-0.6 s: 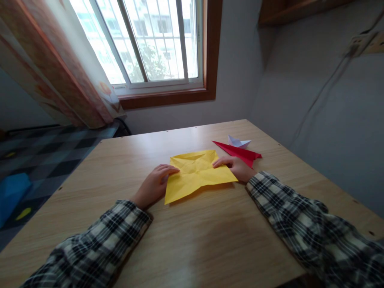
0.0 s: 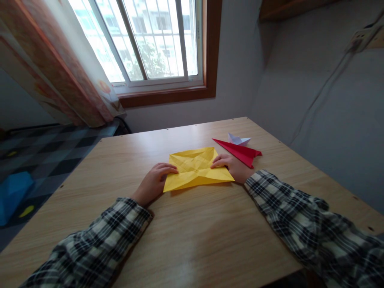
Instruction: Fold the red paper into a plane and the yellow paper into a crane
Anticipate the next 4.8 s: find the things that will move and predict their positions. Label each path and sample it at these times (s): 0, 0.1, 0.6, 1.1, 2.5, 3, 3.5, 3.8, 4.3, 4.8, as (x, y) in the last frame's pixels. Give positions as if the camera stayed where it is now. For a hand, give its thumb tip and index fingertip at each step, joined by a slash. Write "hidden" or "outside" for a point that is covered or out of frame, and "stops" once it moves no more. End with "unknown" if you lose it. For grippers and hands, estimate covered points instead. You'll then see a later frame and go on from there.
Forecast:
yellow origami paper: (196, 170) (195, 170) (194, 162) (194, 160) (196, 165) stops
left hand: (174, 176)/(179, 174) (174, 176)/(178, 175) (176, 173)/(179, 170) (177, 173)/(175, 177) (200, 196)/(199, 179) (199, 196)/(199, 180) (199, 196)/(199, 180) (198, 195)/(197, 179) (185, 179)/(180, 167) (184, 179)/(179, 165)
right hand: (215, 171)/(210, 170) (215, 171)/(211, 170) (216, 167)/(217, 168) (216, 165)/(226, 170) (217, 159)/(227, 169) (218, 162)/(218, 162) (211, 182)/(204, 174) (210, 184)/(204, 174) stops

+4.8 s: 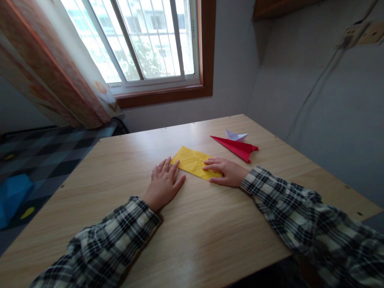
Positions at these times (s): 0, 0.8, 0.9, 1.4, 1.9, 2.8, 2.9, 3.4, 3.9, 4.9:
left hand: (183, 176)/(178, 163) (191, 183)/(194, 171) (191, 183)/(194, 171) (191, 183)/(194, 171) (191, 183)/(193, 171) (191, 183)/(192, 171) (190, 183)/(192, 171) (191, 183)/(193, 172) (190, 183)/(193, 177) (186, 176)/(186, 179)
right hand: (209, 182)/(202, 170) (209, 185)/(200, 170) (208, 184)/(201, 172) (207, 177)/(204, 174) (211, 173)/(204, 173) (211, 169)/(210, 170) (211, 169)/(211, 170) (214, 167)/(211, 170) (211, 167)/(213, 168) (210, 170)/(207, 165)

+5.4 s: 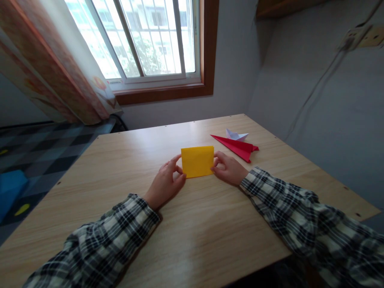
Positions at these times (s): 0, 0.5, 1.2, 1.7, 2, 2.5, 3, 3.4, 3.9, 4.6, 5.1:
left hand: (183, 174)/(184, 155) (182, 174)/(180, 152) (181, 174)/(180, 154) (184, 175)/(192, 169) (186, 175)/(192, 169) (187, 176)/(192, 174) (189, 178)/(189, 168) stops
right hand: (213, 168)/(210, 160) (212, 171)/(210, 144) (211, 172)/(203, 170) (211, 171)/(204, 169) (211, 170)/(205, 168) (211, 169)/(206, 167) (209, 175)/(204, 171) (204, 189)/(198, 179) (206, 176)/(205, 175) (212, 164)/(212, 169) (211, 170)/(204, 161)

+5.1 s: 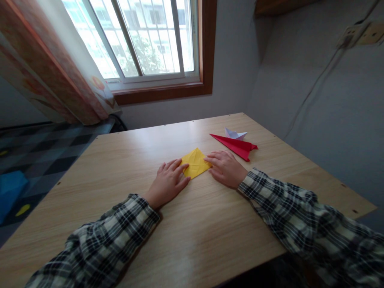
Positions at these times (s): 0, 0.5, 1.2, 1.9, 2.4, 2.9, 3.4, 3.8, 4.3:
yellow origami paper: (194, 163) (195, 164) (195, 165) (196, 170) (197, 171) (199, 173) (201, 171) (198, 167) (194, 159)
left hand: (189, 177)/(188, 166) (189, 177)/(188, 166) (189, 178)/(188, 167) (192, 182)/(193, 171) (192, 183)/(194, 171) (193, 186)/(196, 174) (192, 183)/(195, 173) (187, 177)/(192, 169) (187, 177)/(190, 168)
right hand: (210, 169)/(204, 160) (205, 180)/(199, 171) (205, 179)/(201, 175) (202, 186)/(196, 174) (204, 179)/(199, 168) (205, 175)/(202, 164) (210, 168)/(208, 157) (210, 169)/(204, 164) (209, 173)/(203, 170)

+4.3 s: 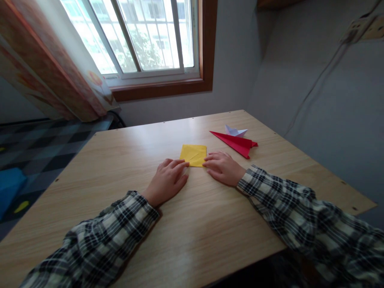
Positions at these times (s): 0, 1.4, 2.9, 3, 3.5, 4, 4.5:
yellow origami paper: (193, 156) (193, 170) (200, 162) (200, 162) (198, 166) (195, 165) (193, 162)
left hand: (187, 174)/(189, 165) (187, 171)/(188, 173) (200, 192)/(208, 182) (200, 191)/(207, 182) (195, 186)/(200, 181) (190, 179)/(195, 173) (189, 178)/(192, 169)
right hand: (208, 170)/(202, 167) (204, 174)/(203, 169) (211, 160)/(210, 149) (213, 157)/(212, 141) (217, 152)/(215, 138) (217, 156)/(212, 152) (217, 153)/(212, 155)

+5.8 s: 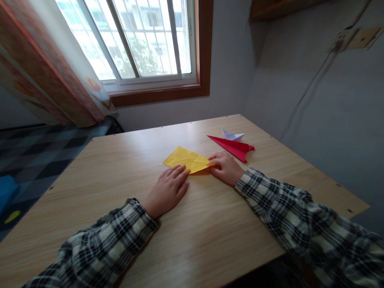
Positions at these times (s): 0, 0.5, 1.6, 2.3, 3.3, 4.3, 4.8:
left hand: (188, 184)/(190, 172) (188, 183)/(191, 170) (189, 184)/(192, 173) (188, 184)/(193, 174) (190, 187)/(200, 181) (190, 186)/(196, 176) (190, 186)/(195, 177)
right hand: (210, 168)/(206, 168) (209, 164)/(215, 168) (214, 162)/(217, 164) (217, 163)/(213, 163) (206, 176)/(198, 170) (206, 180)/(197, 172) (205, 177)/(198, 172)

